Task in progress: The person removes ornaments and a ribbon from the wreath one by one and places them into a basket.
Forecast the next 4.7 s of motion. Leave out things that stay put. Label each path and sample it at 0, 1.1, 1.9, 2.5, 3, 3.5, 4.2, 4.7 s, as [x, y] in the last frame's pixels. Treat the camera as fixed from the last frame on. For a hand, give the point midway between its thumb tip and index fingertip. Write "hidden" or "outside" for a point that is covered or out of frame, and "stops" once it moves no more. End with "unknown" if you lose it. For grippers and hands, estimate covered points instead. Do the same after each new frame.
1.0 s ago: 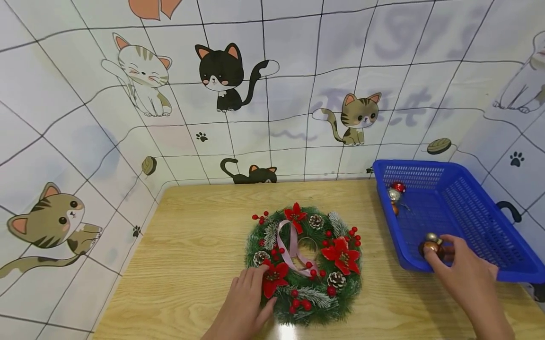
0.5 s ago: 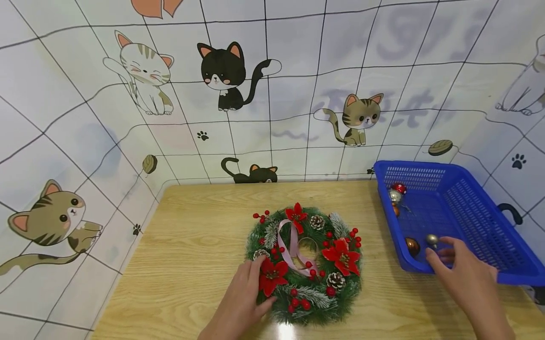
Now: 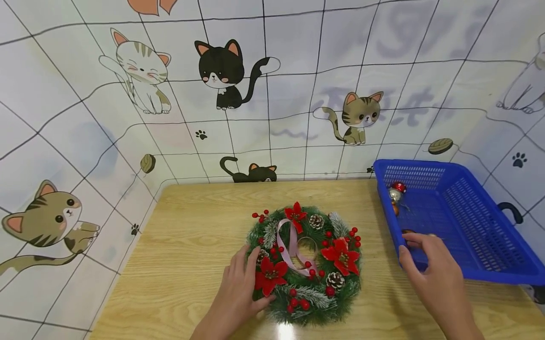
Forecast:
left hand: [270, 273] [271, 275] [272, 283] [274, 287] stops
right hand: [405, 243] [330, 266] [314, 275] [309, 278] [312, 282] [314, 284] [317, 276] [325, 267]

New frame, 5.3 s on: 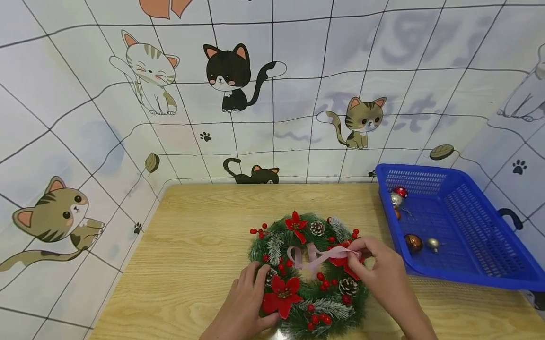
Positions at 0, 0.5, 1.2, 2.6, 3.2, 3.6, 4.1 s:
pink ribbon: [313, 256] [328, 249] [352, 243] [405, 235] [421, 237] [459, 240] hidden
right hand: [353, 255] [374, 245] [408, 235] [481, 237] [500, 241] [528, 246] unknown

